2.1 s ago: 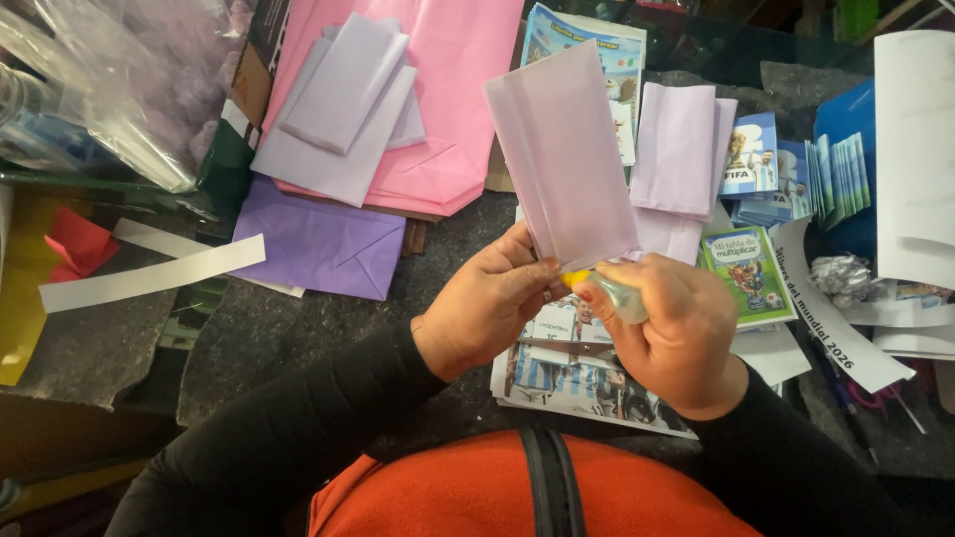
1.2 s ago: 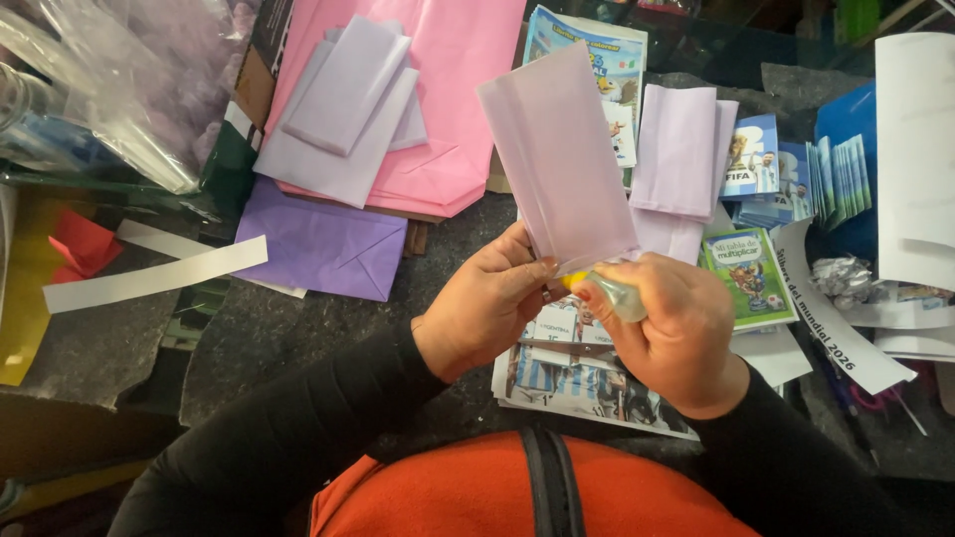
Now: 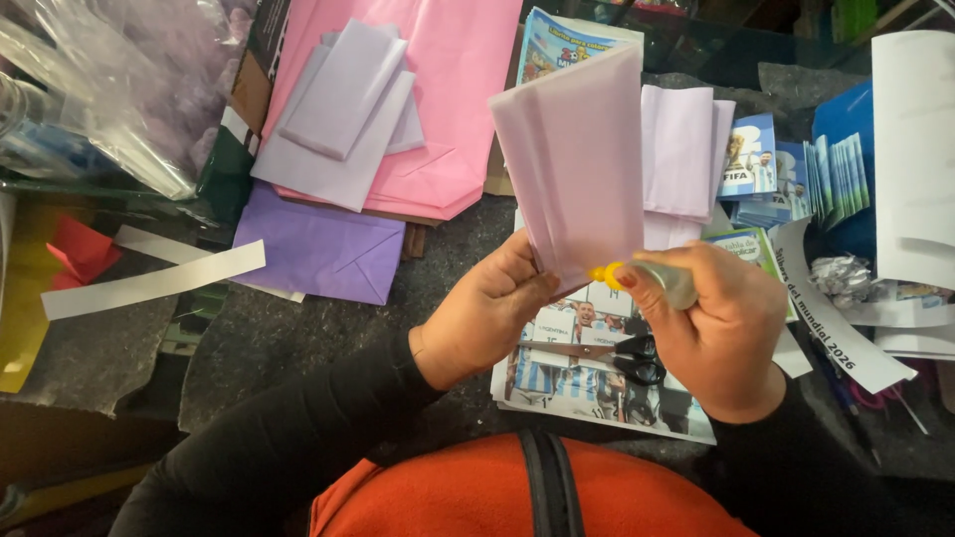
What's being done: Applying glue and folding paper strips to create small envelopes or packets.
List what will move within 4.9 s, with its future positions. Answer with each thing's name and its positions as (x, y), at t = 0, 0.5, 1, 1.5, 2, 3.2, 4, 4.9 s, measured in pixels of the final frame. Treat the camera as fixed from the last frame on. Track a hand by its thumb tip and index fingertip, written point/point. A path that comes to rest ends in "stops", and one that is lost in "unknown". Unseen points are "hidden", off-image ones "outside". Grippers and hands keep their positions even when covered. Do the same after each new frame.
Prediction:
folded lilac paper packet: (575, 170) (582, 179) (600, 199) (610, 201) (613, 198) (586, 188) (547, 161) (534, 157)
glue bottle with yellow nozzle: (651, 280) (686, 262) (686, 260) (679, 260) (673, 260) (610, 289) (596, 292) (649, 275)
left hand: (560, 277)/(583, 243) (554, 276)/(576, 249) (549, 274)/(577, 240) (550, 274)/(577, 239) (549, 274)/(573, 228) (551, 274)/(574, 238) (551, 268)/(567, 228) (541, 259)/(562, 217)
right hand: (618, 276)/(638, 265) (656, 250)/(687, 250) (653, 248)/(684, 248) (647, 247)/(679, 247) (636, 249)/(668, 252) (576, 284)/(605, 261) (566, 287)/(594, 265) (626, 275)/(639, 272)

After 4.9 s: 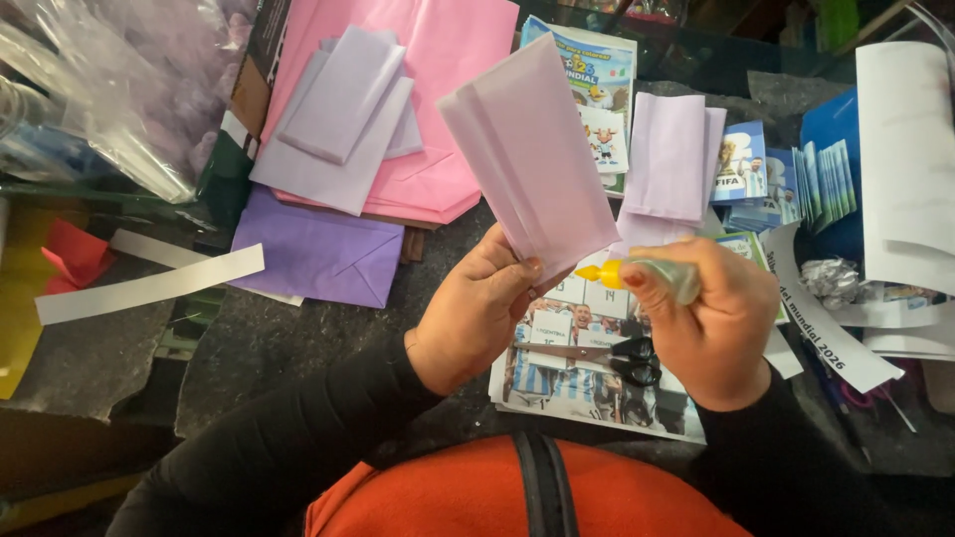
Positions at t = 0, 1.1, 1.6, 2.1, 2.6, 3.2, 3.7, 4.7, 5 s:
folded lilac paper packet: (531, 161) (631, 215) (634, 217) (637, 214) (623, 208) (623, 197) (608, 192) (550, 159) (546, 158)
glue bottle with yellow nozzle: (645, 277) (670, 237) (676, 233) (673, 231) (650, 239) (623, 259) (626, 257) (584, 283) (654, 255)
left hand: (538, 261)/(559, 220) (549, 275)/(573, 212) (550, 274)/(574, 210) (553, 273)/(580, 209) (550, 274)/(576, 208) (549, 272)/(573, 209) (551, 270)/(570, 219) (537, 252)/(565, 233) (536, 253)/(563, 232)
right hand: (622, 277)/(635, 274) (646, 237)/(660, 243) (643, 228)/(666, 239) (643, 227)/(667, 239) (622, 235)/(647, 243) (602, 253)/(633, 259) (605, 260)/(628, 265) (572, 280)/(586, 277) (646, 256)/(660, 266)

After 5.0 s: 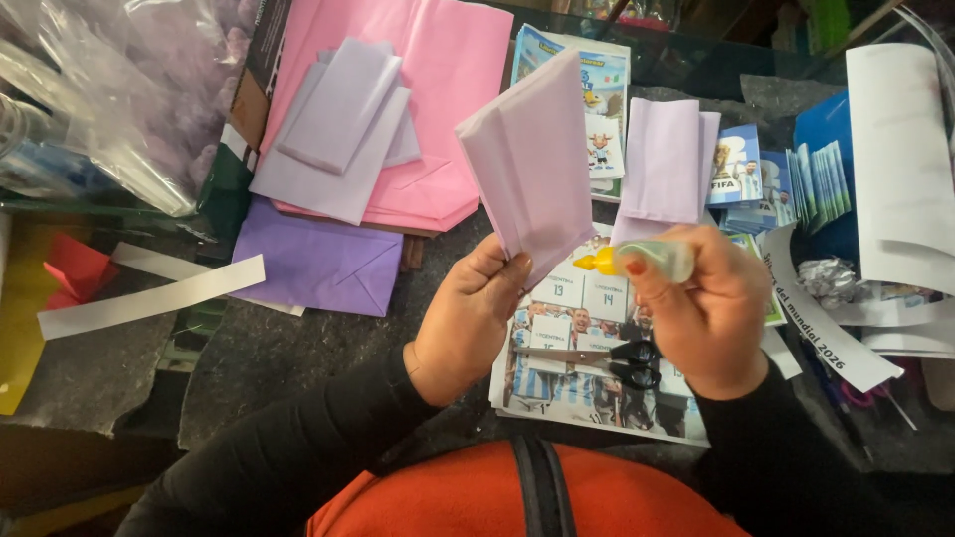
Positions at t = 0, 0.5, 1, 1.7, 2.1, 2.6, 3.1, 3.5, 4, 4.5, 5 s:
folded lilac paper packet: (534, 169) (558, 181) (596, 216) (527, 173) (510, 156) (513, 181) (509, 175) (514, 181) (521, 181) (524, 188) (529, 186)
glue bottle with yellow nozzle: (642, 261) (666, 238) (657, 261) (622, 264) (690, 240) (663, 245) (650, 266) (645, 262) (637, 265) (634, 266) (622, 274)
left hand: (527, 262)/(553, 241) (533, 266)/(558, 240) (540, 275)/(554, 214) (518, 250)/(541, 230) (516, 243)/(542, 227) (510, 237)/(536, 211) (509, 236)/(536, 209) (511, 239)/(540, 214) (518, 243)/(547, 218) stops
right hand: (634, 263)/(648, 272) (667, 241)/(672, 250) (666, 263)/(662, 257) (628, 271)/(626, 265) (709, 241)/(694, 236) (675, 249)/(668, 231) (640, 275)/(652, 255) (627, 271)/(650, 253) (619, 266)/(648, 256) (615, 260)/(643, 264) (600, 267)/(626, 271)

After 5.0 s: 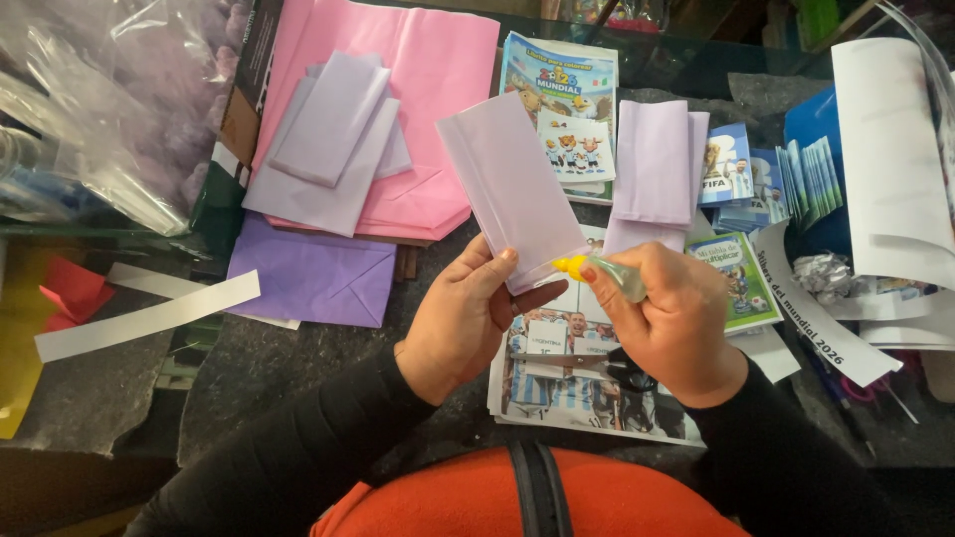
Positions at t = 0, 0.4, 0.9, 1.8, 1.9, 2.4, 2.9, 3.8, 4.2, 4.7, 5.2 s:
folded lilac paper packet: (513, 191) (514, 191) (509, 187) (515, 194) (514, 193) (512, 194) (515, 187) (503, 184) (509, 207) (509, 209) (505, 242)
glue bottle with yellow nozzle: (606, 276) (590, 282) (596, 280) (603, 284) (607, 279) (616, 268) (706, 224) (605, 261) (597, 264) stops
left hand: (509, 250)/(533, 228) (509, 251)/(535, 232) (508, 250)/(533, 226) (511, 251)/(535, 230) (509, 250)/(535, 231) (509, 250)/(534, 229) (509, 251)/(532, 227) (487, 241)/(514, 223) (489, 248)/(515, 228) (489, 252)/(516, 237) (467, 292)/(450, 278)
right hand: (585, 269)/(610, 273) (571, 278)/(595, 276) (574, 275)/(601, 277) (581, 277)/(605, 275) (585, 275)/(609, 276) (595, 262)/(624, 273) (725, 217)/(709, 237) (586, 269)/(610, 250) (575, 285)/(587, 261) (544, 309)/(532, 276) (560, 339)/(547, 317)

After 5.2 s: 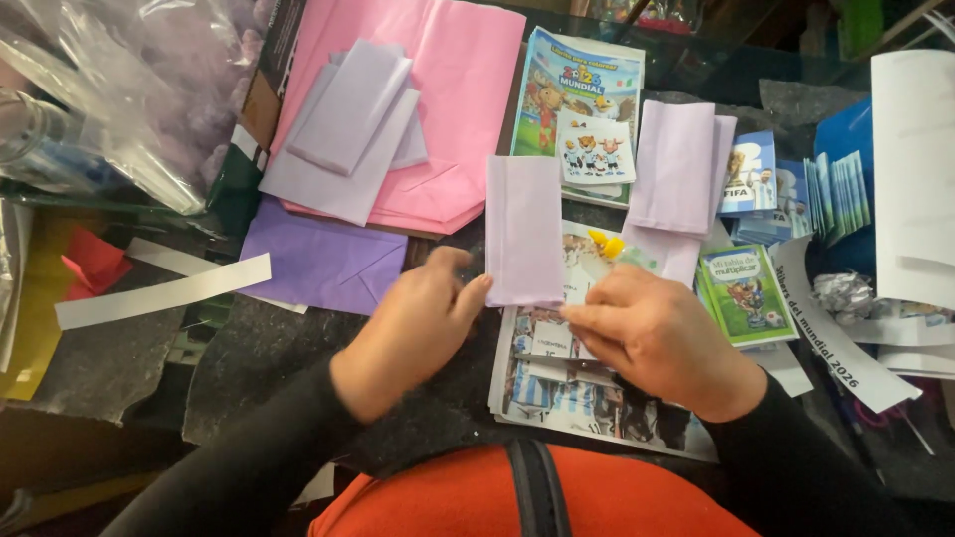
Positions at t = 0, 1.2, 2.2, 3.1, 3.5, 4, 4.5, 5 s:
left hand: (483, 280)/(466, 264) (526, 334)/(525, 305) (522, 336)/(531, 301) (520, 338)/(528, 303) (504, 343)/(520, 301) (485, 341)/(501, 303) (484, 336)/(495, 299) (477, 330)/(490, 299)
right hand: (576, 334)/(565, 310) (561, 328)/(545, 306) (581, 344)/(558, 298) (576, 344)/(557, 296) (566, 348)/(545, 295) stops

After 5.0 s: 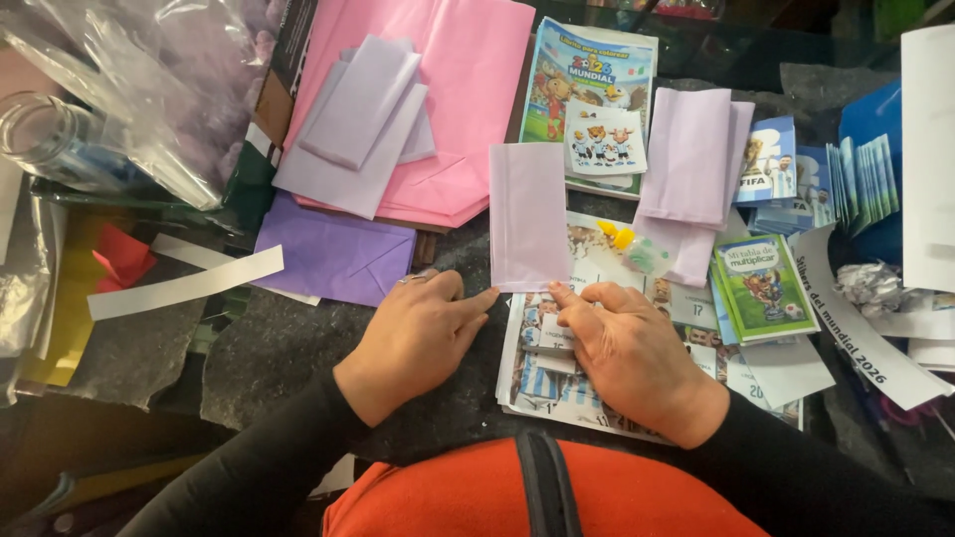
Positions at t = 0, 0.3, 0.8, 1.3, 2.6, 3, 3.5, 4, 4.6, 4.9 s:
folded lilac paper packet: (530, 218) (529, 217) (527, 226) (527, 225) (533, 227) (551, 217) (595, 217) (581, 209) (576, 209) (555, 191)
left hand: (482, 323)/(496, 292) (484, 320)/(495, 294) (532, 369)/(543, 321) (532, 375)/(544, 318) (511, 259)/(478, 212) (519, 254)/(524, 239) (561, 316)/(563, 306) (558, 305)/(561, 308) (563, 311)/(561, 322) (556, 298)/(554, 310)
right hand: (570, 335)/(551, 287) (571, 331)/(550, 288) (570, 327)/(562, 309) (570, 338)/(548, 298) (606, 295)/(602, 302) (579, 317)/(588, 285) (586, 312)/(575, 300) (610, 305)/(600, 318) (603, 306)/(582, 306) (667, 264)/(648, 266)

